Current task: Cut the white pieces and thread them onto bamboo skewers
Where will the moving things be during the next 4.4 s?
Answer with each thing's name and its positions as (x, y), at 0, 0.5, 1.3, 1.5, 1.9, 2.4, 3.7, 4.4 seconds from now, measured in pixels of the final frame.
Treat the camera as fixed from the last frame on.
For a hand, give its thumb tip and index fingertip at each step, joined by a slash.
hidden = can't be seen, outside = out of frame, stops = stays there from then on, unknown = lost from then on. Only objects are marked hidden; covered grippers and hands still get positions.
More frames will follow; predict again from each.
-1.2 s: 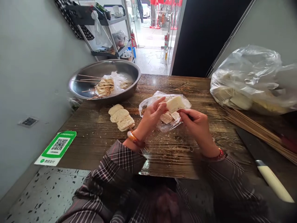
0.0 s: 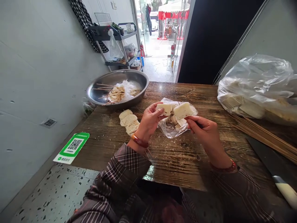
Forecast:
white rectangular slice: (183, 111) (173, 121) (172, 121) (172, 121) (172, 121) (172, 120) (179, 119) (179, 120)
white rectangular slice: (164, 110) (158, 106) (157, 105) (157, 105) (159, 105) (161, 106) (166, 109) (167, 110)
left hand: (165, 108)/(162, 104) (158, 105)/(158, 102) (159, 104)/(158, 102) (157, 104)/(157, 102) (159, 105)/(157, 103) (163, 106)/(159, 104) (167, 108)/(169, 102) (168, 109)/(171, 104)
right hand: (187, 121)/(184, 119) (178, 129)/(175, 128) (178, 128)/(175, 127) (178, 129)/(175, 127) (178, 128)/(175, 127) (177, 127)/(175, 127) (182, 125)/(183, 131) (182, 126)/(184, 133)

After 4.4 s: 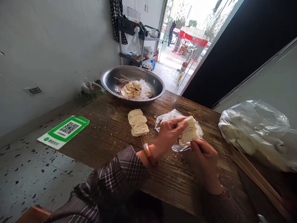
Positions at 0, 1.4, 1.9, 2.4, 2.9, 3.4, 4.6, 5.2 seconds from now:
white rectangular slice: (189, 135) (189, 132) (205, 125) (203, 126) (199, 129) (188, 132) stops
white rectangular slice: (187, 124) (187, 121) (203, 114) (201, 114) (196, 117) (182, 122) (180, 124) (180, 124)
small white slice: hidden hidden hidden hidden (178, 118) (176, 112) (176, 113) (178, 114)
left hand: (191, 123)/(192, 119) (192, 120)/(190, 117) (185, 133)/(188, 131) (183, 137)/(187, 136) (182, 117)/(179, 112) (176, 113)/(176, 109) (175, 113)/(175, 108) (178, 114)/(177, 109)
right hand: (191, 142)/(191, 149) (194, 139)/(189, 139) (207, 135)/(203, 132) (206, 135)/(202, 132) (201, 137)/(199, 134) (193, 140)/(189, 138) stops

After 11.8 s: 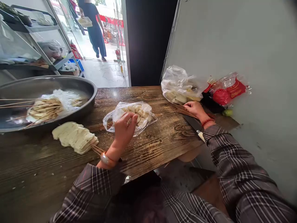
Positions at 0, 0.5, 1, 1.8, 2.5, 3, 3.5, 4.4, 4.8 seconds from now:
small clear plastic bag of white slices: (135, 117) (135, 117) (135, 117) (135, 119) (141, 117) (149, 119) (146, 120) (145, 122) (144, 120)
bamboo skewer: hidden (180, 111) (167, 101) (147, 108) (155, 103) (157, 99) (154, 101) (149, 111) (147, 110)
left hand: (137, 116)/(138, 119) (119, 108)/(121, 108) (124, 114)/(120, 108) (115, 111)/(114, 113) (118, 124)/(115, 127) (131, 114)/(127, 116) (129, 110)/(124, 111) (146, 136)/(145, 137) (139, 128)/(140, 122)
right hand: (185, 106)/(184, 107) (183, 114)/(183, 115) (168, 104)/(167, 103) (148, 111)/(148, 111) (157, 104)/(154, 105) (160, 102)/(156, 103) (158, 104)/(155, 106) (151, 113)/(152, 115) (151, 112)/(150, 114)

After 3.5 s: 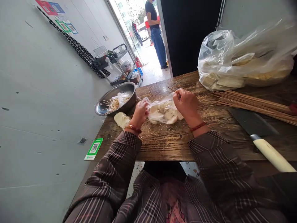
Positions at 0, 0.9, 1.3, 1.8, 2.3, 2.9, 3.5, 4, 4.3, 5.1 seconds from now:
bamboo skewer: (173, 91) (169, 103) (166, 101) (165, 100) (165, 99) (167, 121) (173, 128) (174, 129) (175, 129) (173, 127)
white oval slice: hidden hidden (159, 116) (156, 107) (154, 107) (151, 108) (154, 108) stops
left hand: (150, 102)/(147, 103) (161, 127)/(161, 127) (159, 118)/(160, 113) (155, 110)/(157, 108) (152, 103)/(155, 102) (152, 106)/(154, 105) (153, 105)/(155, 105) (153, 105)/(155, 106) (153, 105)/(155, 105) (149, 104)/(156, 104)
right hand: (176, 94)/(175, 97) (170, 104)/(173, 106) (168, 103)/(171, 105) (167, 102)/(169, 103) (167, 100)/(165, 98) (161, 113)/(160, 114) (163, 118)/(159, 116) stops

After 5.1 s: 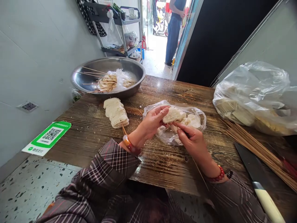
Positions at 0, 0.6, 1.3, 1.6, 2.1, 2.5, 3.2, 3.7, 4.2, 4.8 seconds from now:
bamboo skewer: (189, 151) (188, 148) (189, 147) (187, 145) (188, 144) (184, 140) (182, 131) (197, 127) stops
white oval slice: (174, 115) (171, 115) (175, 118) (174, 119) (181, 122) (176, 121) (178, 120) (193, 112) stops
left hand: (171, 110)/(173, 110) (173, 113)/(174, 116) (176, 116)/(179, 118) (174, 114)/(179, 115) (179, 120)/(183, 120) (174, 115)/(178, 117) (178, 116)/(181, 118) (177, 126)/(178, 124) (163, 121)/(163, 119) (161, 117)/(161, 115)
right hand: (177, 130)/(171, 123) (177, 130)/(172, 124) (180, 131)/(177, 130) (179, 131)/(176, 130) (182, 133)/(182, 137) (179, 132)/(176, 132) (179, 128)/(177, 132) (193, 122)/(189, 123) stops

